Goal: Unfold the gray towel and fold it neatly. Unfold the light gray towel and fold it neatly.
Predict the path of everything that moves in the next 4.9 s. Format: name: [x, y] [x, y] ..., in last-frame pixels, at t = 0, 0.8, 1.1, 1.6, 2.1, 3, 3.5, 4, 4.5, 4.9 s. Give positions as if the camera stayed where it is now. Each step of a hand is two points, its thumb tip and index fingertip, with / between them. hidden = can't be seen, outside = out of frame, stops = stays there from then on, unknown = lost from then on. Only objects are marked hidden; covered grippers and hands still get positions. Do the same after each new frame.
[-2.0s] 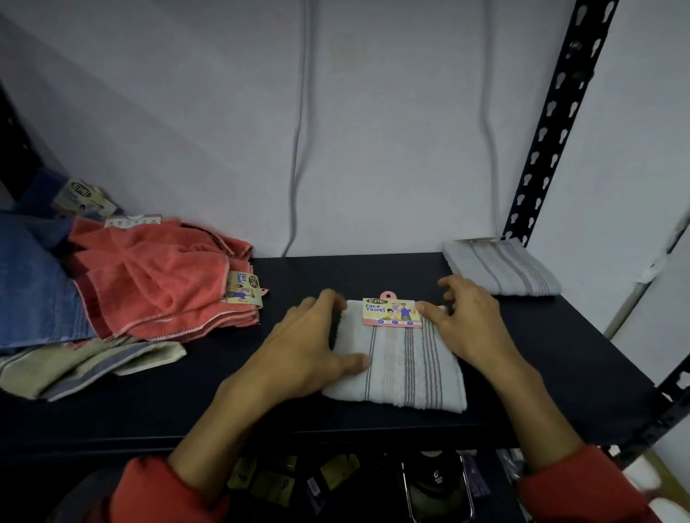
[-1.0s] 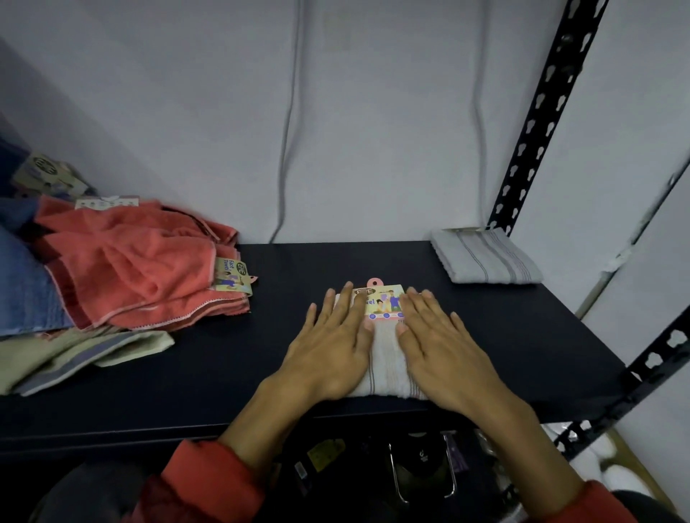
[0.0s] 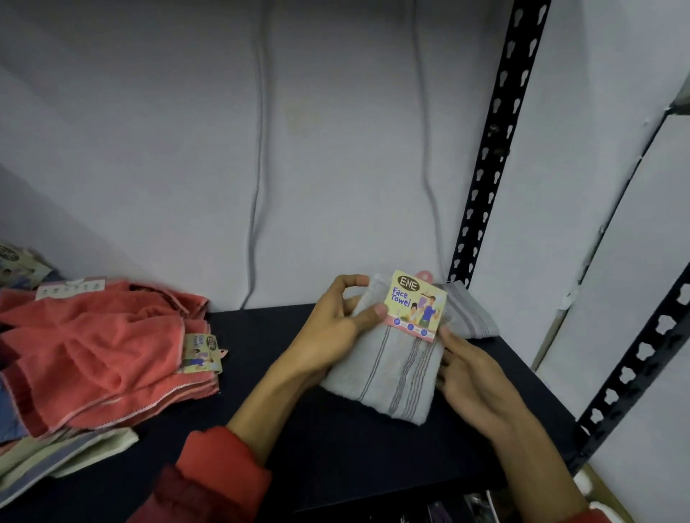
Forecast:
gray striped face towel: [390, 350] [450, 298] [453, 300] [441, 301] [445, 301] hidden hidden hidden hidden hidden
coral red towel: [102, 354] [102, 354] [102, 354] [102, 354] [102, 354] [126, 362] [163, 391] [180, 379] [184, 365] [136, 356]
blue towel: [8, 412] [8, 412] [8, 412] [8, 412] [8, 412] [8, 412] outside outside outside outside
left hand: [386, 307]/[375, 287] [416, 285]/[407, 288] [424, 285]/[409, 289] [429, 298]/[407, 279] [346, 365]/[334, 334] [77, 371]/[52, 338] outside outside outside [11, 395]/[20, 374]
right hand: [436, 330]/[419, 328] [478, 290]/[488, 280] [488, 296]/[491, 289] [458, 304]/[459, 292] [380, 358]/[384, 342] [80, 322]/[96, 288] [143, 334]/[153, 316] [163, 326]/[177, 311] [174, 319]/[187, 308] [51, 405]/[61, 351]

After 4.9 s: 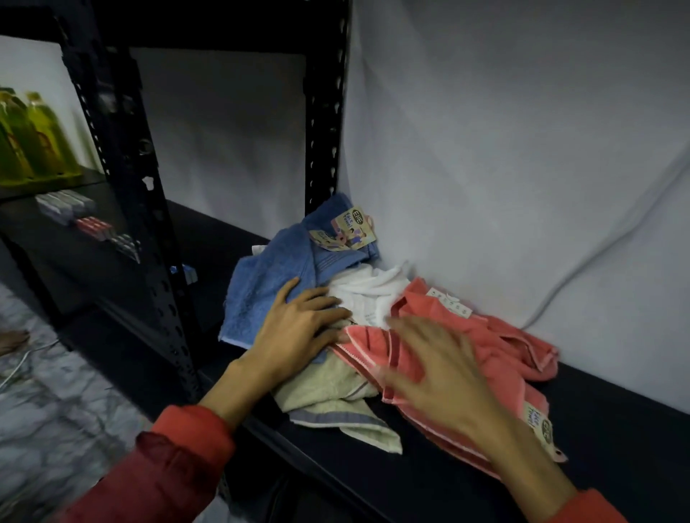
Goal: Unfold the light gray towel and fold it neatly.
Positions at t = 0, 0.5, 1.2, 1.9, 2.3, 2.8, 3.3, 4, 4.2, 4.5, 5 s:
light gray striped face towel: hidden hidden hidden hidden hidden [327, 231] [353, 130] [327, 180] [328, 183] [385, 197] [509, 208]
coral red towel: [464, 367] [517, 371] [507, 402] [507, 402] [507, 402] [507, 402] [497, 365] [491, 354] [492, 368] [438, 324] [457, 353]
blue towel: [270, 286] [277, 277] [302, 271] [394, 331] [385, 345] [408, 364] [379, 356] [338, 407] stops
olive green towel: [332, 397] [325, 329] [281, 377] stops
white towel: [369, 291] [369, 291] [369, 291] [369, 291] [369, 291] [375, 270] [430, 187] [398, 338] [411, 339] [313, 335] [343, 324]
left hand: [347, 333]/[346, 315] [300, 233]/[306, 239] [324, 300]/[331, 272] [299, 299]/[284, 283] [313, 281]/[314, 283] [333, 188]/[337, 189] [368, 16]/[379, 10] [310, 41]/[309, 40] [343, 42]/[342, 43] [402, 39]/[407, 41] outside/[621, 3]
right hand: [380, 365]/[387, 318] [496, 358]/[502, 333] [346, 278]/[356, 257] [421, 323]/[432, 333] [387, 312]/[388, 295] [424, 386]/[439, 375] [395, 354]/[422, 306] [420, 339]/[421, 317] [413, 368]/[439, 311] [322, 336]/[346, 295] [600, 366]/[598, 297]

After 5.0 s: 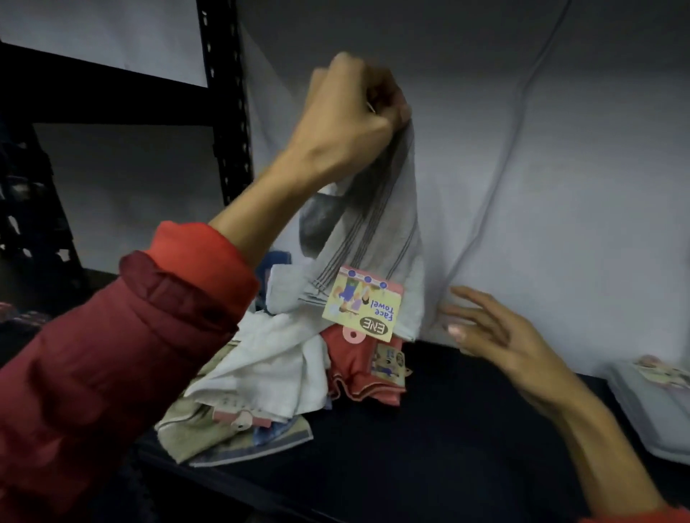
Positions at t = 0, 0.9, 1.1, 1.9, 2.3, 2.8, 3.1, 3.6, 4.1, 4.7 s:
light gray striped face towel: [369, 237] [508, 423] [515, 428] [529, 450] [537, 453] [532, 459] [533, 459] [535, 460] [540, 420] [551, 399]
left hand: [401, 101]/[397, 110] [448, 354]/[438, 344] [429, 374]/[419, 369] [486, 385]/[473, 392] [469, 373]/[461, 391] [514, 422]/[518, 401] [514, 417]/[523, 405] [514, 411]/[530, 396] [445, 401]/[462, 366] [405, 363]/[420, 375]
right hand: [444, 337]/[446, 290] [618, 403]/[612, 397] [546, 478]/[572, 478] outside/[515, 458] [624, 486]/[613, 488] [545, 445]/[533, 433] [528, 419]/[538, 410] [527, 408]/[538, 406] [562, 360]/[566, 353] [666, 331]/[673, 321]

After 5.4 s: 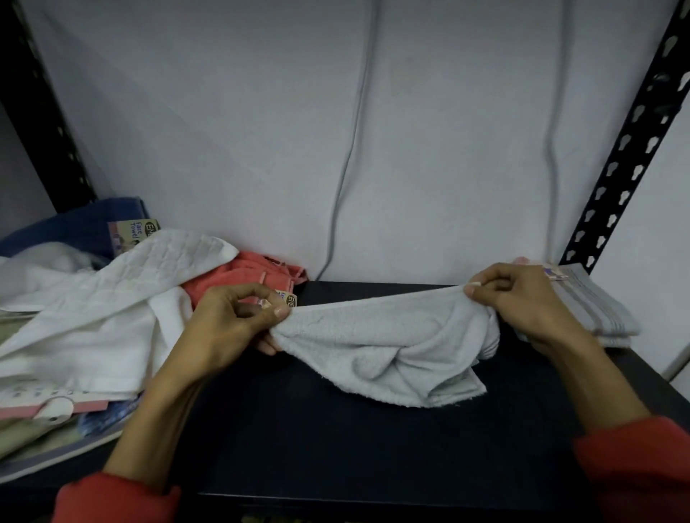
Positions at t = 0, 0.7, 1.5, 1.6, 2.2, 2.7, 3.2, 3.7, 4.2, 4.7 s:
light gray striped face towel: [394, 343] [387, 375] [400, 375] [403, 378] [396, 377] [387, 367] [380, 363] [403, 273] [506, 330] [443, 339]
left hand: [284, 311]/[282, 312] [354, 327]/[346, 328] [322, 317]/[324, 316] [342, 313]/[339, 319] [379, 354]/[359, 343] [329, 318]/[328, 323] [325, 279]/[317, 279] [342, 80]/[357, 114] [365, 145]/[358, 144] [427, 196]/[372, 143]
right hand: [467, 291]/[472, 289] [374, 325]/[386, 312] [416, 398]/[424, 389] [426, 415]/[431, 402] [431, 365]/[423, 333] [441, 354]/[430, 344] [445, 347]/[449, 342] [524, 141]/[506, 122] [584, 89]/[571, 63] [536, 165]/[526, 142]

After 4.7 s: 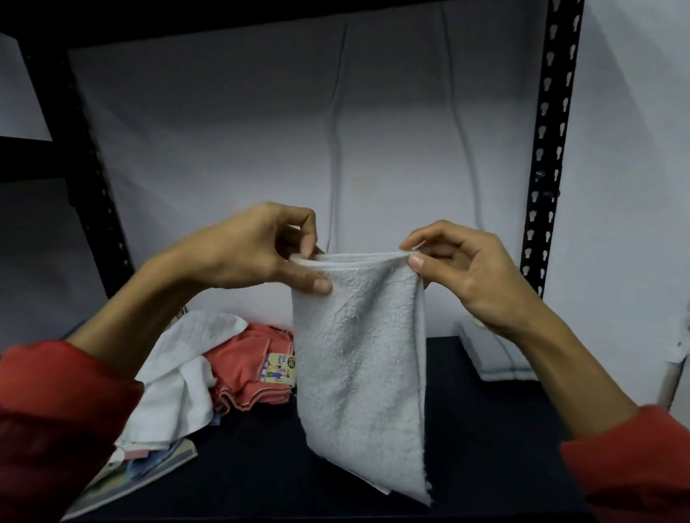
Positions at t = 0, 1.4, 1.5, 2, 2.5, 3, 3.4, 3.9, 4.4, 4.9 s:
light gray striped face towel: [363, 369] [399, 439] [401, 436] [396, 431] [410, 427] [400, 426] [398, 423] [393, 424] [392, 429] [361, 430]
left hand: [337, 290]/[313, 262] [312, 381]/[312, 377] [310, 389]/[308, 378] [355, 404]/[348, 375] [390, 382]/[380, 359] [457, 420]/[444, 383] [348, 401]/[336, 368] [451, 425]/[448, 388] [335, 400]/[339, 379] [311, 414]/[316, 407]
right hand: [412, 261]/[404, 249] [476, 397]/[477, 406] [468, 394]/[474, 404] [452, 407]/[448, 401] [469, 399]/[460, 376] [476, 412]/[467, 381] [476, 420]/[460, 382] [475, 420]/[460, 385] [473, 417]/[472, 395] [411, 378]/[406, 363]

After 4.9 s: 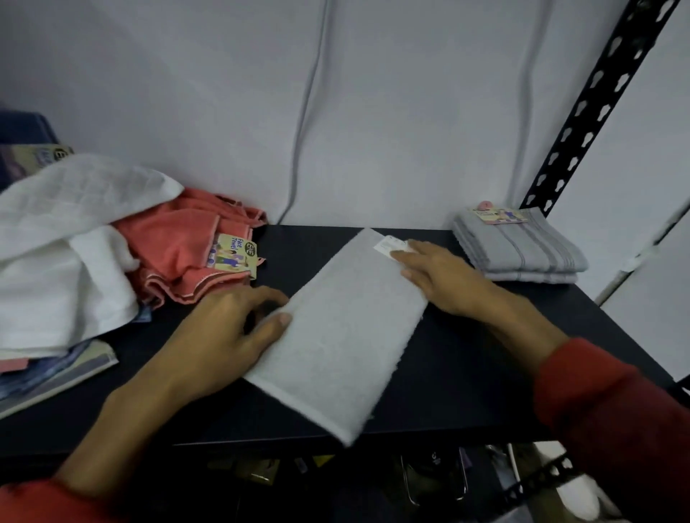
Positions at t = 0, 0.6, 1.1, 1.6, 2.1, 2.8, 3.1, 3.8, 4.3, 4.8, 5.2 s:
light gray striped face towel: [345, 329] [377, 317] [381, 323] [381, 334] [416, 335] [382, 314] [384, 318] [389, 313] [381, 315] [376, 313] [392, 320]
left hand: [289, 312]/[291, 302] [321, 339]/[324, 315] [344, 428]/[346, 390] [343, 458]/[351, 401] [349, 288]/[366, 260] [349, 256]/[344, 258] [346, 260]/[342, 261] [376, 263]/[381, 254] [373, 304]/[361, 264] [365, 284]/[364, 259] [399, 317]/[387, 272]
right hand: [405, 272]/[397, 255] [390, 320]/[393, 306] [415, 446]/[391, 378] [450, 413]/[430, 379] [495, 297]/[470, 291] [418, 265]/[412, 268] [419, 268]/[415, 268] [410, 255]/[402, 259] [394, 302]/[402, 265] [382, 293]/[374, 263] [431, 295]/[419, 269]

